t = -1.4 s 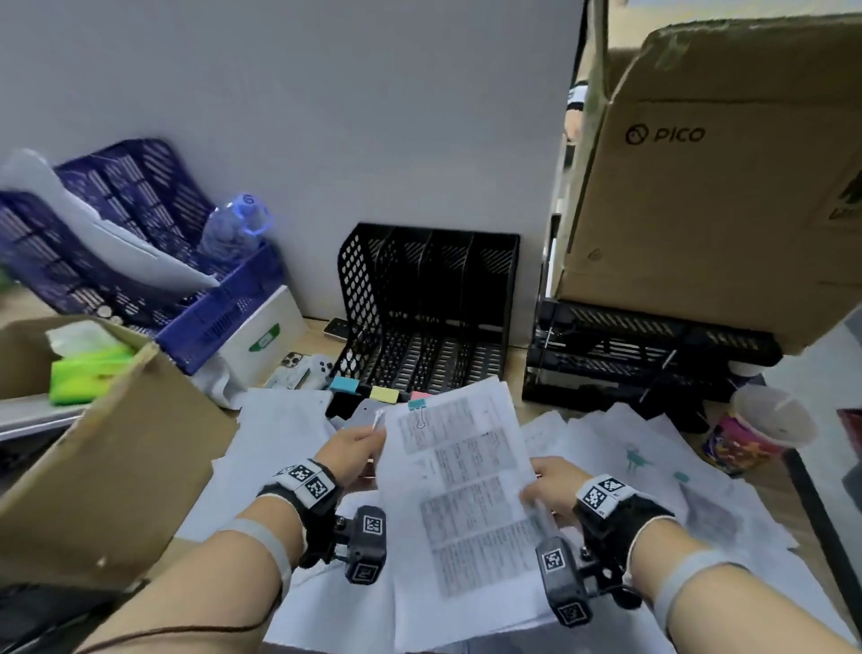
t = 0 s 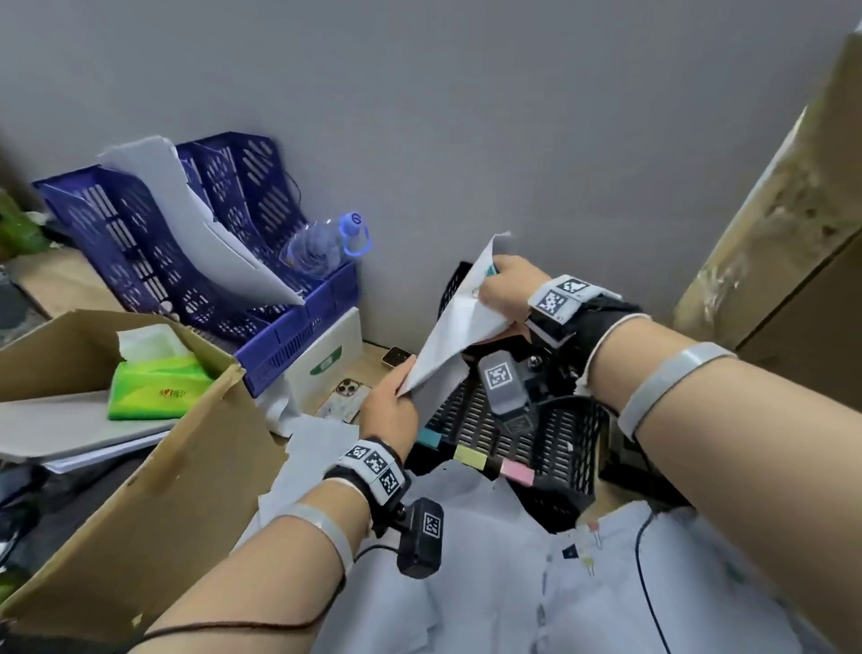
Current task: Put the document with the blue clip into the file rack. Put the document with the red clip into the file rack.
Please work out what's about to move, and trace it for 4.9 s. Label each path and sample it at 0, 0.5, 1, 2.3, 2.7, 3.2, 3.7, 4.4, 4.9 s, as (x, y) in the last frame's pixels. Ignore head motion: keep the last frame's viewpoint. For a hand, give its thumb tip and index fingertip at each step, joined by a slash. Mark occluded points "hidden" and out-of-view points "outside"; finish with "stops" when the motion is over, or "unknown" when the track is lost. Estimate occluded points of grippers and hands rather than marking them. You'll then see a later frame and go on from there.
blue-clipped document with gray text blocks: (455, 328) (453, 350) (453, 380) stops
red-clipped handwritten document: hidden hidden hidden (653, 637) (573, 650) (556, 510) (554, 393) (557, 339) (544, 410)
left hand: (402, 396)/(423, 356) (432, 383)/(442, 392) (519, 490)/(515, 502) (596, 559)/(585, 562) (502, 568)/(494, 575) (549, 480)/(556, 475) (584, 482)/(551, 379) (538, 412)/(526, 396) (582, 467)/(561, 484)
right hand: (488, 293)/(474, 292) (447, 330)/(443, 315) (563, 448)/(556, 449) (749, 597)/(741, 612) (639, 582)/(635, 595) (536, 466)/(558, 418) (627, 354)/(574, 323) (581, 337)/(575, 298) (613, 437)/(596, 418)

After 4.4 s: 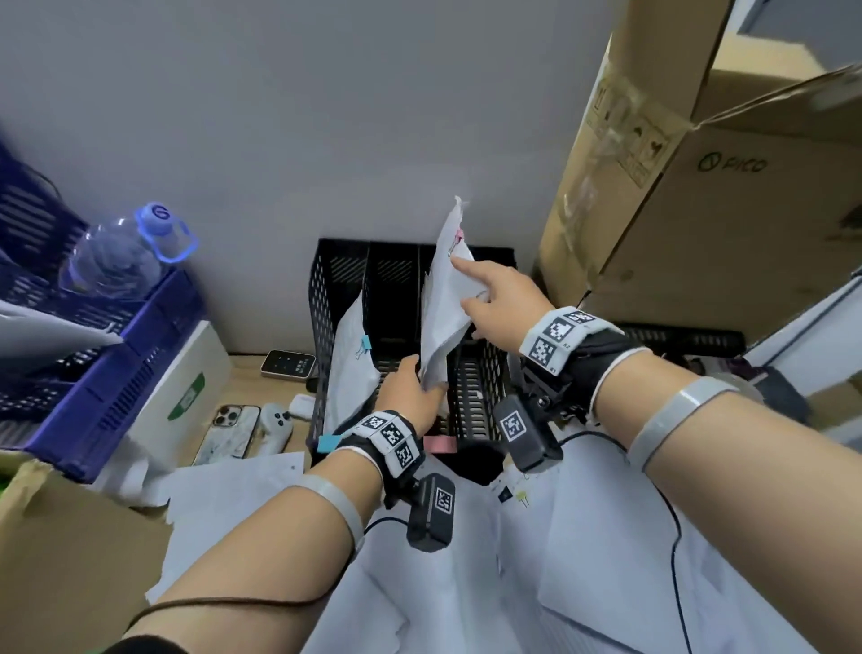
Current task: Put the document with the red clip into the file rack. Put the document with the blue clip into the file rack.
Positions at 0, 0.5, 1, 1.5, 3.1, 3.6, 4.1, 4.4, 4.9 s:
blue-clipped document with gray text blocks: (349, 367) (349, 367) (349, 367) (349, 367) (349, 367) (349, 367) (340, 344) (317, 326) (324, 339)
red-clipped handwritten document: (444, 299) (449, 372) stops
blue-clipped document with title page: hidden hidden (614, 537) (657, 502) (411, 540) (429, 404) (422, 348) (360, 324) (344, 330)
left hand: (446, 381)/(430, 368) (499, 420)/(485, 443) (580, 538)/(551, 506) (667, 516)/(680, 482) (364, 560)/(381, 562) (390, 434)/(391, 420) (350, 417)/(346, 379) (323, 397)/(330, 360) (325, 403)/(319, 361)
right hand: (471, 298)/(454, 257) (521, 385)/(501, 370) (681, 602)/(669, 579) (690, 485)/(679, 489) (423, 563)/(440, 525) (420, 414)/(455, 422) (437, 350)/(434, 350) (326, 352)/(374, 360) (341, 344)/(333, 356)

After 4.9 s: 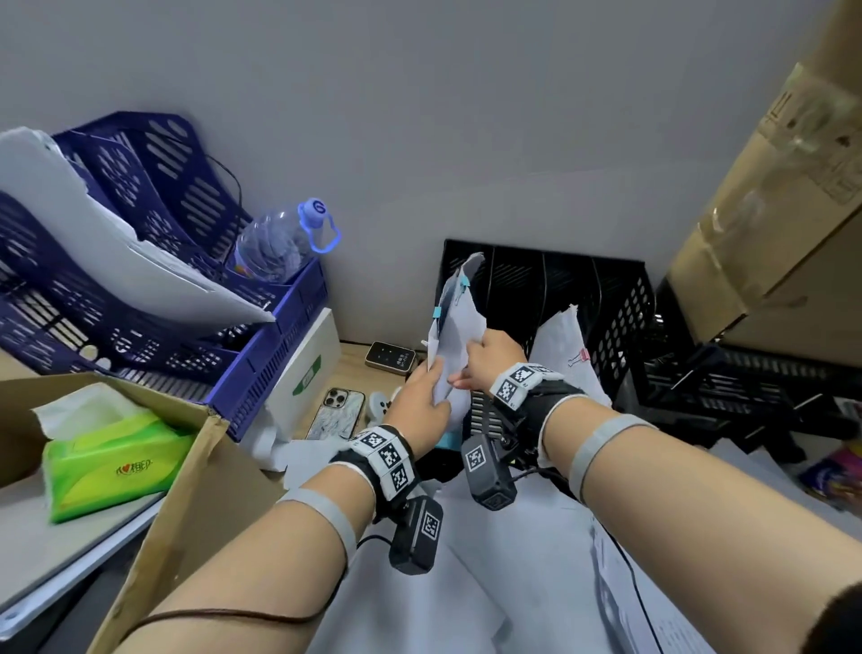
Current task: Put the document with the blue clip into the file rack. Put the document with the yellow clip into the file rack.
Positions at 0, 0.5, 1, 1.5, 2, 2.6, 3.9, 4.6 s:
blue-clipped document with gray text blocks: (439, 337) (456, 371) stops
blue-clipped document with title page: (461, 330) (471, 377) stops
yellow-clipped text document: hidden hidden outside outside outside (649, 647) (558, 334) (529, 311)
left hand: (444, 399)/(438, 358) (504, 395)/(504, 381) (702, 591)/(674, 533) (712, 626)/(689, 595) (754, 596)/(748, 606) (571, 558)/(580, 580) (608, 489)/(541, 380) (513, 403)/(493, 359)
right hand: (468, 344)/(460, 354) (515, 407)/(494, 406) (815, 653)/(810, 644) outside/(835, 653) (853, 638)/outside (713, 571)/(698, 576) (590, 371)/(577, 346) (564, 315)/(562, 338)

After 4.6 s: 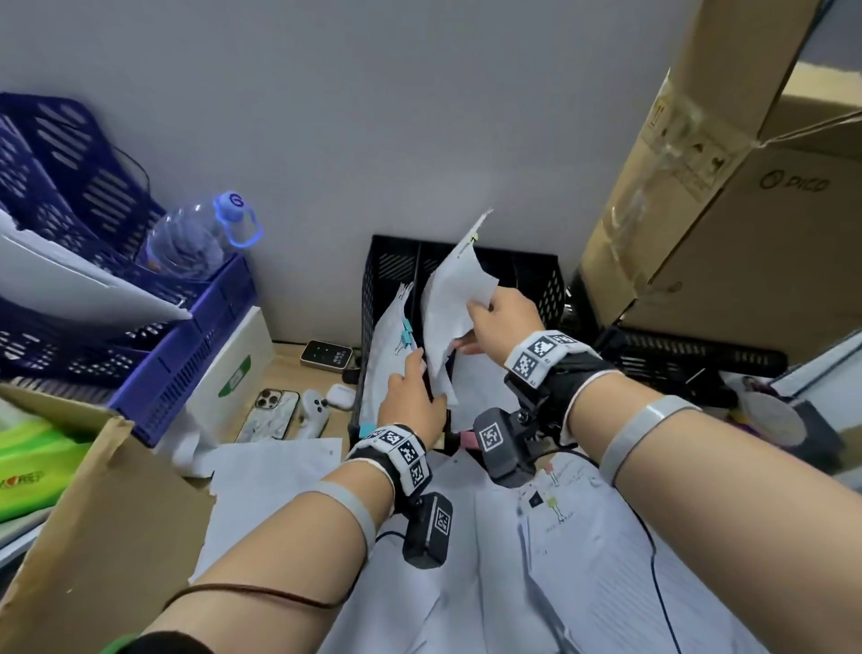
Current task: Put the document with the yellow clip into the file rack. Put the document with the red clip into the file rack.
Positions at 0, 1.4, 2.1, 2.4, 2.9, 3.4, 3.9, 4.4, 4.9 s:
red-clipped handwritten document: (478, 384) (478, 384) (478, 384) (478, 384) (478, 384) (478, 384) (461, 332) (467, 317) (483, 357)
yellow-clipped text document: (454, 303) (431, 371) stops
red-clipped text document: hidden (660, 609) (627, 558) (587, 562) (566, 477) (595, 399) (527, 350) (491, 315) (504, 359)
left hand: (438, 391)/(420, 350) (618, 541)/(613, 530) (580, 498)/(569, 501) (530, 521)/(529, 528) (548, 483)/(548, 483) (544, 424)/(548, 406) (476, 400)/(465, 355) (469, 387)/(463, 340) (521, 396)/(529, 375)
right hand: (477, 303)/(476, 325) (738, 608)/(730, 609) (678, 517)/(655, 501) (619, 510)/(612, 487) (569, 552)/(561, 482) (617, 436)/(625, 444) (550, 378)/(540, 375) (513, 333)/(502, 342) (532, 424)/(520, 428)

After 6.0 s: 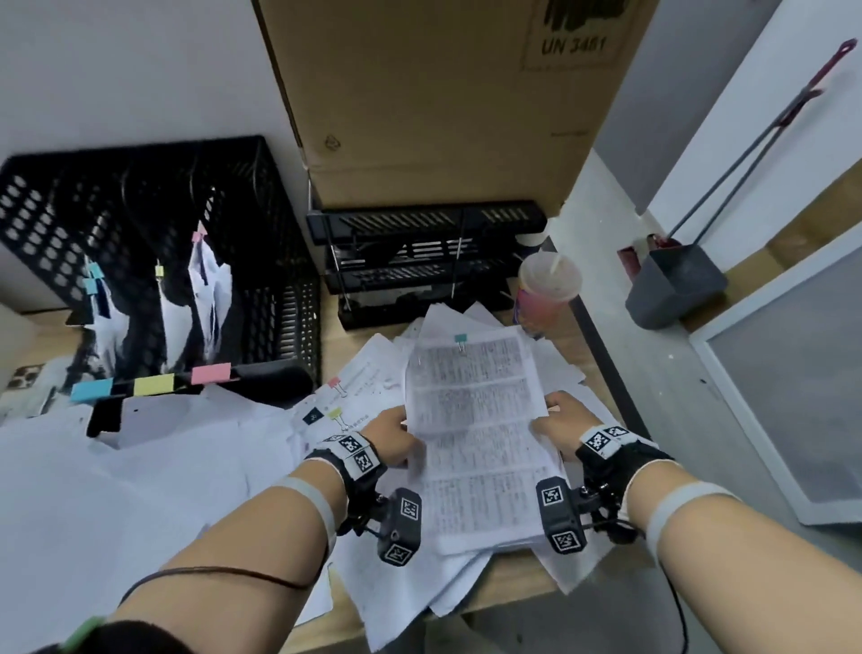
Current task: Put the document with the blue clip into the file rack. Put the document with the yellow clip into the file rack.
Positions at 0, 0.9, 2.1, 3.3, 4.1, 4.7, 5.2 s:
blue-clipped document with gray text blocks: (104, 324) (104, 324) (107, 299) (52, 270) (61, 281) (89, 306) (89, 306)
blue-clipped document with title page: (116, 326) (116, 326) (121, 306) (45, 246) (66, 280) (96, 307) (96, 307)
blue-clipped densely printed document: (475, 438) (235, 501) (119, 286) (72, 230) (77, 291) (102, 308) (102, 308)
yellow-clipped document with a table: (370, 526) (370, 526) (370, 526) (370, 526) (370, 526) (370, 526) (376, 503)
left hand: (419, 456)/(435, 432) (105, 505)/(105, 514) (102, 390)/(125, 346) (21, 360)/(16, 305) (34, 365)/(29, 303) (259, 411)/(260, 411) (304, 461)/(292, 459)
right hand: (537, 425)/(536, 413) (287, 447)/(268, 445) (47, 332)/(65, 307) (24, 277)/(18, 279) (50, 355)/(60, 367) (323, 434)/(318, 440) (419, 465)/(439, 433)

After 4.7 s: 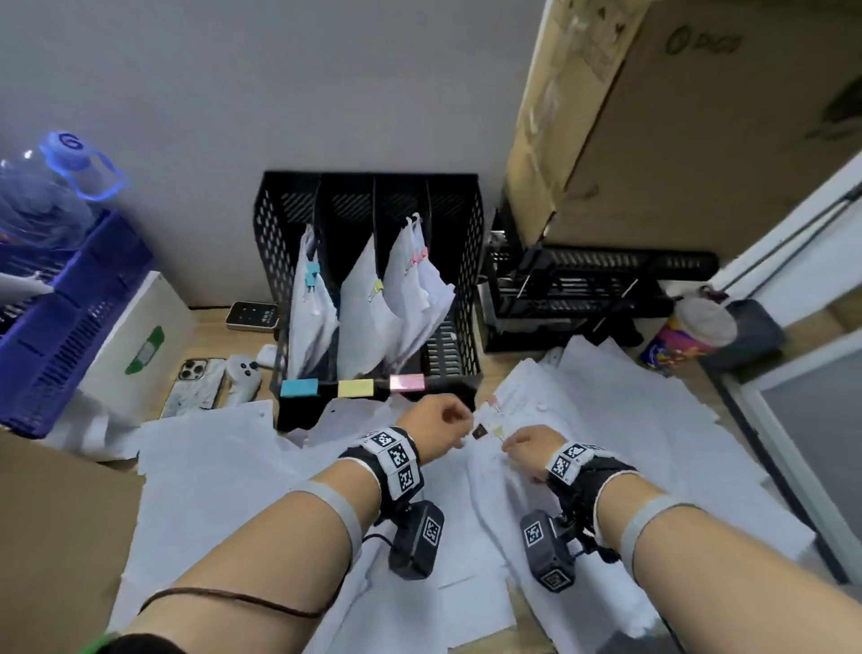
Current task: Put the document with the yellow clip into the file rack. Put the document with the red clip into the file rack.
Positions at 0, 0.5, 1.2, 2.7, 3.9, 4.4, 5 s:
yellow-clipped text document: (365, 317) (365, 317) (365, 317) (358, 300) (335, 276) (357, 314) (357, 314)
yellow-clipped document with a table: (539, 512) (554, 523) (507, 526) (437, 327) (354, 295) (375, 316) (375, 316)
red-clipped document with dark stripe: hidden (537, 395) (537, 395) (537, 395) (537, 395) (535, 443) (555, 464)
left hand: (472, 422)/(471, 422) (482, 474)/(473, 472) (410, 500)/(410, 501) (375, 380)/(374, 349) (341, 348)/(343, 314) (472, 443)/(456, 423) (488, 452)/(474, 436)
right hand: (513, 450)/(502, 456) (590, 490)/(596, 461) (537, 454)/(541, 464) (456, 348)/(447, 362) (357, 329)/(350, 343) (536, 442)/(530, 447) (600, 494)/(590, 483)

